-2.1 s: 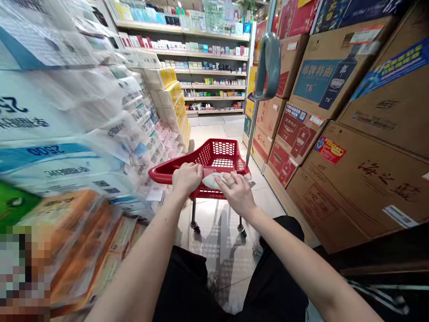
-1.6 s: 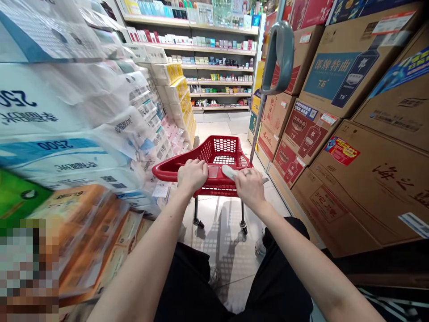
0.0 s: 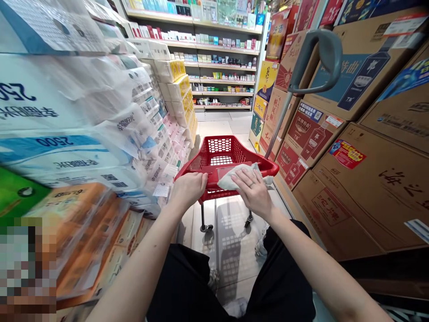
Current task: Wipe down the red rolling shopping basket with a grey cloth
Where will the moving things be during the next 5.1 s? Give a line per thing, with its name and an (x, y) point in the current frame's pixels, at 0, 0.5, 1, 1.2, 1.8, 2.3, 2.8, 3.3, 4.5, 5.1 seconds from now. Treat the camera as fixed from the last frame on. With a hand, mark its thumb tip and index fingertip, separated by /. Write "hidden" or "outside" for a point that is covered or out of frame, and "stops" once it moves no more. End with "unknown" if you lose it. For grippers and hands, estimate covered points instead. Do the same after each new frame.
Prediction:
red rolling shopping basket: (222, 164) (219, 167) (217, 170) (217, 171) (222, 167) (226, 164) (226, 164) (221, 167) (223, 172) (223, 173)
grey cloth: (238, 176) (234, 172) (241, 172) (243, 173) (246, 172) (255, 166) (268, 162) (271, 167) (285, 180) (285, 174)
left hand: (207, 176)/(203, 184) (209, 182)/(207, 187) (207, 183)/(204, 192) (210, 186)/(207, 196) (211, 180)/(218, 181) (227, 180)/(229, 189) (239, 189)/(244, 179) (232, 188)/(232, 181) (246, 189)/(242, 185) (246, 187)/(242, 187)
right hand: (239, 187)/(232, 176) (231, 173)/(228, 166) (234, 175)/(229, 169) (242, 180)/(235, 171) (236, 185)/(229, 177) (258, 163)/(255, 157) (267, 169)/(269, 153) (271, 174)/(271, 164) (265, 178)/(265, 179) (287, 169)/(283, 171)

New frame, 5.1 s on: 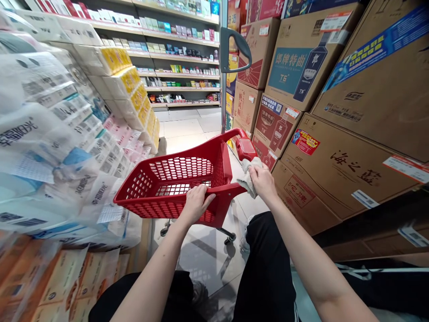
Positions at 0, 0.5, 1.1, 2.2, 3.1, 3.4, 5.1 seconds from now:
red rolling shopping basket: (184, 183) (183, 184) (182, 185) (176, 189) (175, 185) (177, 185) (178, 189)
grey cloth: (251, 174) (253, 164) (242, 153) (230, 154) (238, 159) (233, 170) hidden
left hand: (213, 195)/(209, 195) (212, 197)/(208, 196) (208, 204)/(204, 202) (200, 210)/(197, 207) (207, 196)/(202, 198) (212, 189)/(206, 190) (221, 191)/(219, 192)
right hand: (251, 169)/(250, 170) (251, 166)/(257, 157) (243, 143)/(250, 134) (233, 154)/(232, 149) (240, 165)/(243, 153) (235, 173)/(232, 166) unknown

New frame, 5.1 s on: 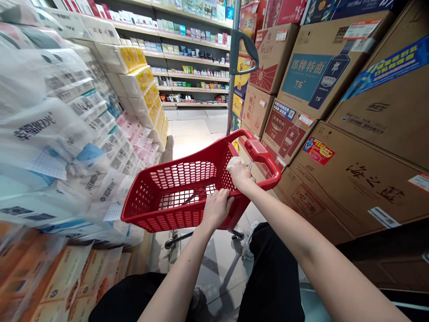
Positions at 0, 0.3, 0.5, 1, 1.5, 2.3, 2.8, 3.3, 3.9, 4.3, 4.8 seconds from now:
red rolling shopping basket: (189, 191) (191, 193) (192, 194) (194, 190) (192, 189) (197, 188) (198, 183) (200, 184) (202, 188) stops
grey cloth: hidden (228, 155) (228, 153) (241, 172) (228, 183) (240, 176) (243, 172) (251, 171) (263, 169) (251, 167) (239, 177)
left hand: (232, 197)/(230, 198) (234, 199)/(232, 199) (235, 202)/(233, 201) (230, 195)/(226, 194) (211, 199)/(208, 197) (214, 197)/(213, 191) (208, 195)/(213, 186) (217, 197)/(220, 190) (222, 203)/(226, 192) (223, 203)/(226, 195) (216, 211)/(216, 209)

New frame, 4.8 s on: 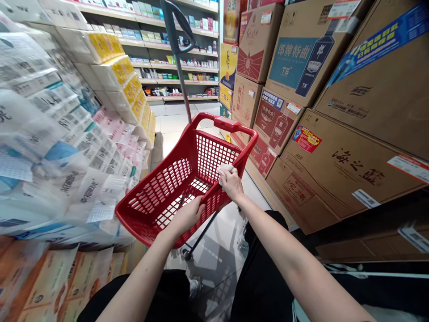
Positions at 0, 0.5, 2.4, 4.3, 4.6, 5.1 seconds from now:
red rolling shopping basket: (186, 183) (190, 179) stops
grey cloth: (226, 170) (219, 176) (234, 172) hidden (224, 180) (209, 180)
left hand: (204, 206)/(204, 203) (202, 210)/(199, 212) (201, 211)/(201, 207) (206, 203)/(202, 208) (200, 200)/(201, 211) (185, 205)/(188, 203)
right hand: (221, 176)/(220, 170) (217, 181)/(216, 176) (236, 175)/(233, 167) unknown

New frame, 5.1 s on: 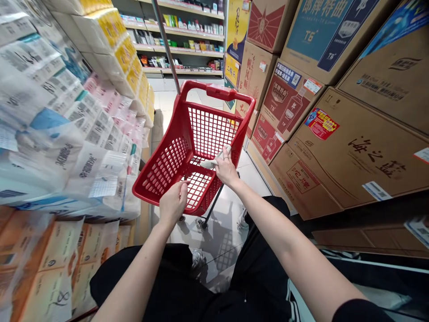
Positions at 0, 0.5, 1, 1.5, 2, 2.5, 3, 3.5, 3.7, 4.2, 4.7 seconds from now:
red rolling shopping basket: (193, 157) (192, 156) (196, 153) (195, 150) (194, 152) (196, 151) (193, 148) (192, 148) (193, 150) (194, 151) (198, 156)
grey cloth: (213, 162) (203, 178) (217, 163) (219, 159) (225, 172) (230, 174) (229, 169) (231, 183) (237, 173) (229, 159) (231, 167)
left hand: (187, 186)/(191, 184) (191, 190)/(189, 197) (212, 192)/(208, 200) (207, 200)/(196, 203) (215, 201)/(204, 202) (223, 195)/(213, 197) (210, 198)/(203, 197) (214, 198)/(209, 198) (218, 198)/(212, 199) (215, 200)/(209, 202) (214, 211)/(207, 211)
right hand: (217, 166)/(213, 162) (208, 181)/(206, 175) (221, 165)/(218, 162) (223, 160)/(221, 155) (230, 176)/(226, 170) (237, 179)/(241, 165) (239, 173)/(239, 165) (235, 180)/(244, 176) (240, 174)/(247, 167) (235, 162)/(237, 151) (240, 169)/(241, 156)

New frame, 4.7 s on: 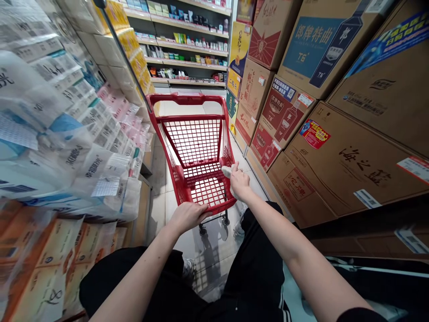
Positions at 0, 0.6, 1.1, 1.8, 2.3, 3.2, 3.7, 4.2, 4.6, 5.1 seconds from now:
grey cloth: (228, 171) (227, 178) (226, 186) (234, 184) (210, 191) (210, 194) (226, 187) (213, 194) (229, 184) (231, 183)
left hand: (210, 212)/(203, 213) (209, 205)/(202, 205) (211, 204)/(204, 204) (203, 194)/(200, 201) (201, 192)/(198, 201) (201, 195)/(199, 202) (203, 194)/(199, 202) (205, 195)/(201, 201) (208, 196)/(204, 201) (209, 200)/(202, 201)
right hand: (237, 174)/(238, 161) (231, 181)/(231, 174) (231, 195)/(226, 187) (239, 187)/(235, 184) (216, 193)/(215, 191) (217, 196)/(216, 192) (234, 189)/(231, 185) (216, 197)/(216, 192) (235, 191)/(233, 182) (236, 188)/(234, 181)

